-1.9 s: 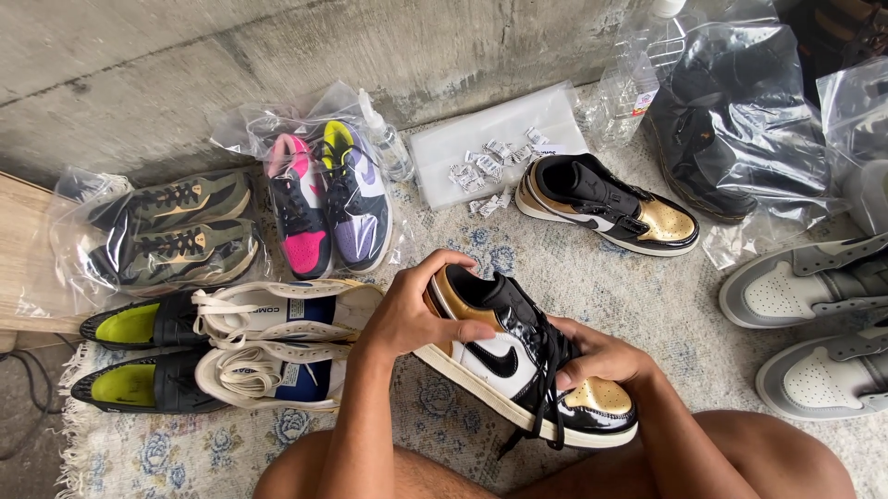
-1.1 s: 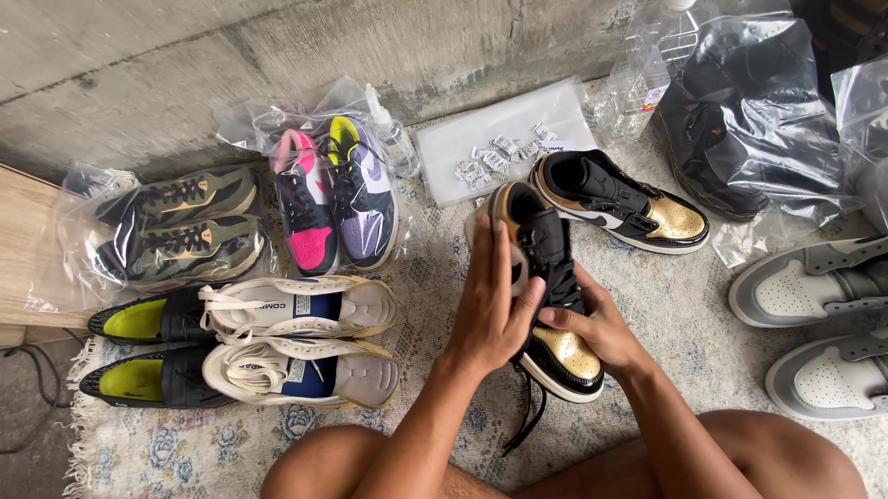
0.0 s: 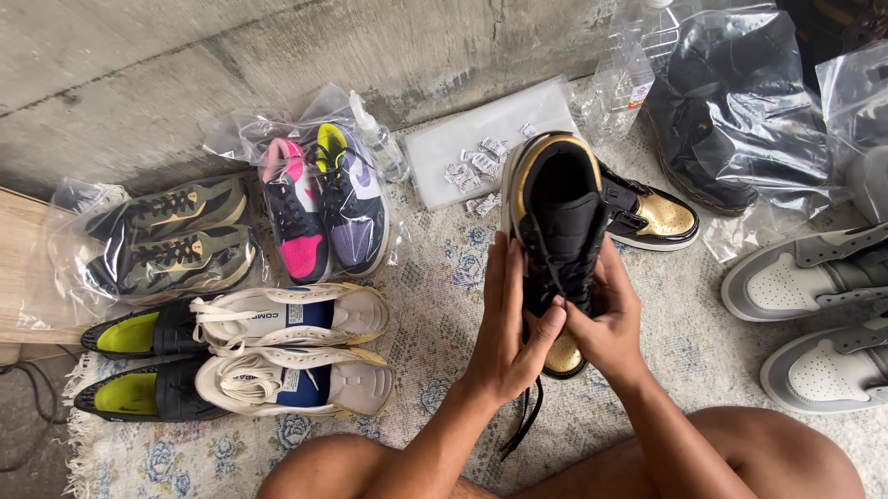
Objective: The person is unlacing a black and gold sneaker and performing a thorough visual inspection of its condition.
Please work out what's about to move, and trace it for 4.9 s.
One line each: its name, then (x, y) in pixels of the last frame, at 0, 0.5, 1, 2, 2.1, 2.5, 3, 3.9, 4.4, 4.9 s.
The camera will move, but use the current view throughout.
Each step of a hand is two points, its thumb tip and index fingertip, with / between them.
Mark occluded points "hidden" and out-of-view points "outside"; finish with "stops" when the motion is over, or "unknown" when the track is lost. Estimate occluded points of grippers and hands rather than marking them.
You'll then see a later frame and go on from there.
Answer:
black and gold sneaker: (555, 243) (534, 267) (491, 271) (509, 253) (498, 255) (476, 261) (477, 270) (469, 269) (484, 256) (562, 273)
black shoelace: (562, 277) (542, 304) (481, 301) (500, 284) (490, 286) (454, 305) (446, 313) (449, 315) (490, 342) (524, 353)
left hand: (562, 307)/(518, 238) (509, 280)/(486, 221) (523, 298)/(486, 230) (518, 322)/(476, 215) (522, 321)/(478, 216) (487, 286)/(469, 224) (474, 280)/(486, 248) (479, 272)/(471, 228) (524, 303)/(445, 221) (510, 348)/(505, 241)
right hand: (543, 299)/(594, 223) (533, 315)/(566, 245) (511, 338)/(517, 264) (512, 364)/(542, 246) (498, 366)/(525, 254) (482, 373)/(494, 277) (482, 374)/(485, 283) (487, 362)/(489, 273) (505, 349)/(526, 256) (599, 332)/(600, 239)

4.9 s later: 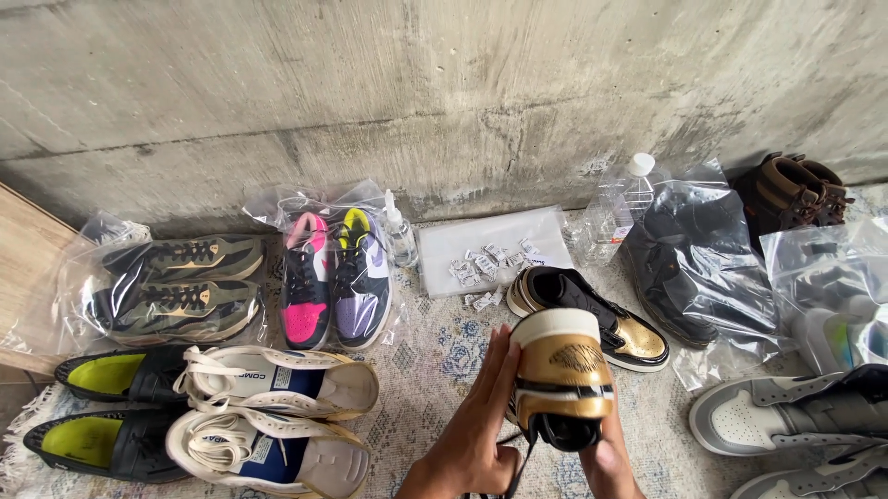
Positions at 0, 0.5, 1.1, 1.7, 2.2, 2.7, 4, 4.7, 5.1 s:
black and gold sneaker: (559, 381) (546, 401) (523, 400) (573, 374) (569, 365) (537, 370) (476, 326) (449, 312) (439, 310)
black shoelace: (519, 455) (509, 464) (511, 477) (518, 454) (518, 450) (520, 422) (507, 360) (484, 380) (432, 369)
left hand: (506, 448)/(515, 344) (550, 474)/(546, 370) (498, 410)/(529, 351) (540, 395)/(526, 328) (539, 405)/(529, 367) (524, 389)/(514, 361) (480, 359)/(463, 332) (462, 367)/(408, 302) (432, 365)/(407, 294)
right hand: (591, 442)/(590, 354) (567, 445)/(567, 362) (547, 440)/(539, 375) (560, 434)/(607, 343) (580, 416)/(592, 378) (559, 389)/(544, 383) (518, 406)/(513, 408) (499, 447)/(504, 471) (513, 455)/(503, 410)

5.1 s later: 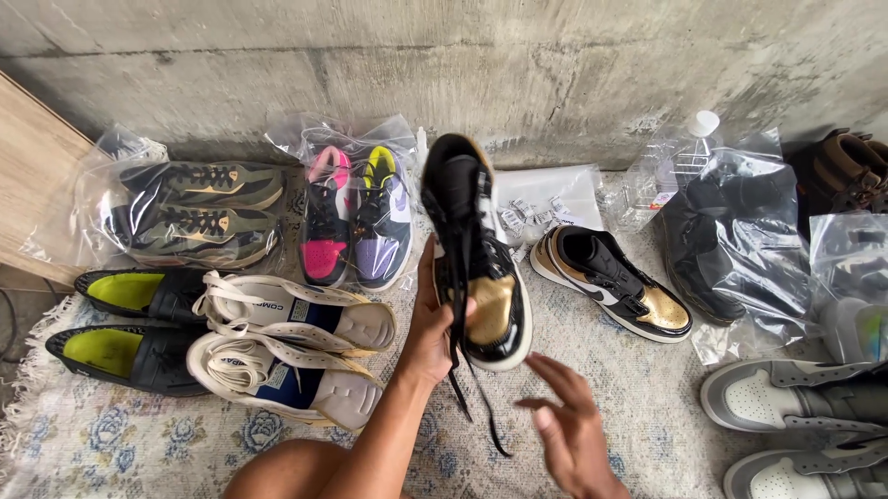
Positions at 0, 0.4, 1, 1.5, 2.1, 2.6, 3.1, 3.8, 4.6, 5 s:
black and gold sneaker: (475, 252) (582, 294) (699, 340) (728, 335) (685, 332) (579, 334) (512, 316) (509, 337) (506, 349) (509, 360)
black shoelace: (461, 312) (592, 344) (493, 378) (492, 381) (608, 391) (601, 379) (528, 340) (513, 331) (519, 379) (523, 396)
left hand: (464, 307)/(441, 233) (551, 379)/(518, 269) (589, 424)/(592, 328) (591, 426)/(591, 374) (589, 403)/(555, 304) (557, 361)/(568, 346) (483, 301)/(492, 303) (541, 351)/(505, 321) (527, 391)/(472, 339) unknown
right hand: (536, 404)/(525, 361) (565, 394)/(610, 319) (657, 387)/(650, 329) (708, 383)/(665, 333) (655, 376)/(637, 345) (553, 382)/(588, 329) (503, 389)/(543, 355) (508, 435)/(544, 397) (507, 458)/(538, 464) unknown

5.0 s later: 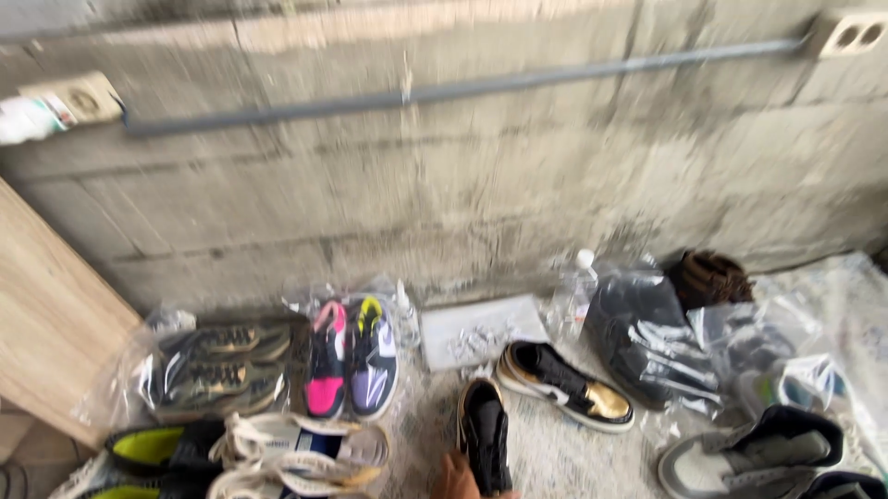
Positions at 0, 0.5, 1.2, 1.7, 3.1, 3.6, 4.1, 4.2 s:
black and gold sneaker: (492, 390) (496, 403) (502, 421) (512, 409) (506, 436) (510, 438) (513, 450) (513, 450)
black shoelace: (505, 420) (510, 442) (519, 478) (524, 477) (527, 430) (505, 453) (507, 468) (496, 465)

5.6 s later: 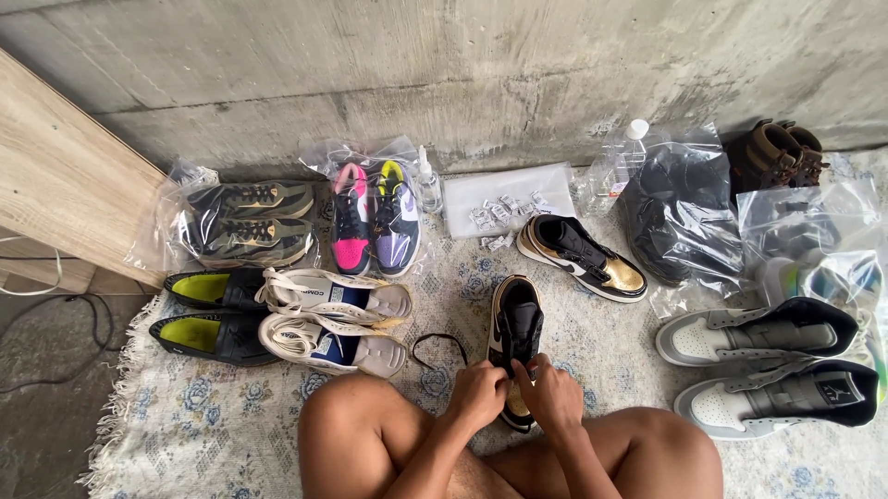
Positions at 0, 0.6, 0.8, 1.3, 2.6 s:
black and gold sneaker: (516, 347) (518, 347) (519, 351) (519, 353) (514, 389)
black shoelace: (511, 360) (512, 360) (519, 366) (521, 368) (569, 406)
left hand: (507, 384)/(504, 383) (500, 395)/(504, 393) (508, 389)/(507, 386) (510, 390)/(507, 397) (505, 411)/(514, 426)
right hand: (516, 364)/(537, 373) (526, 365)/(536, 371) (534, 374)/(541, 379) (538, 379)/(538, 380) (646, 455)/(627, 492)

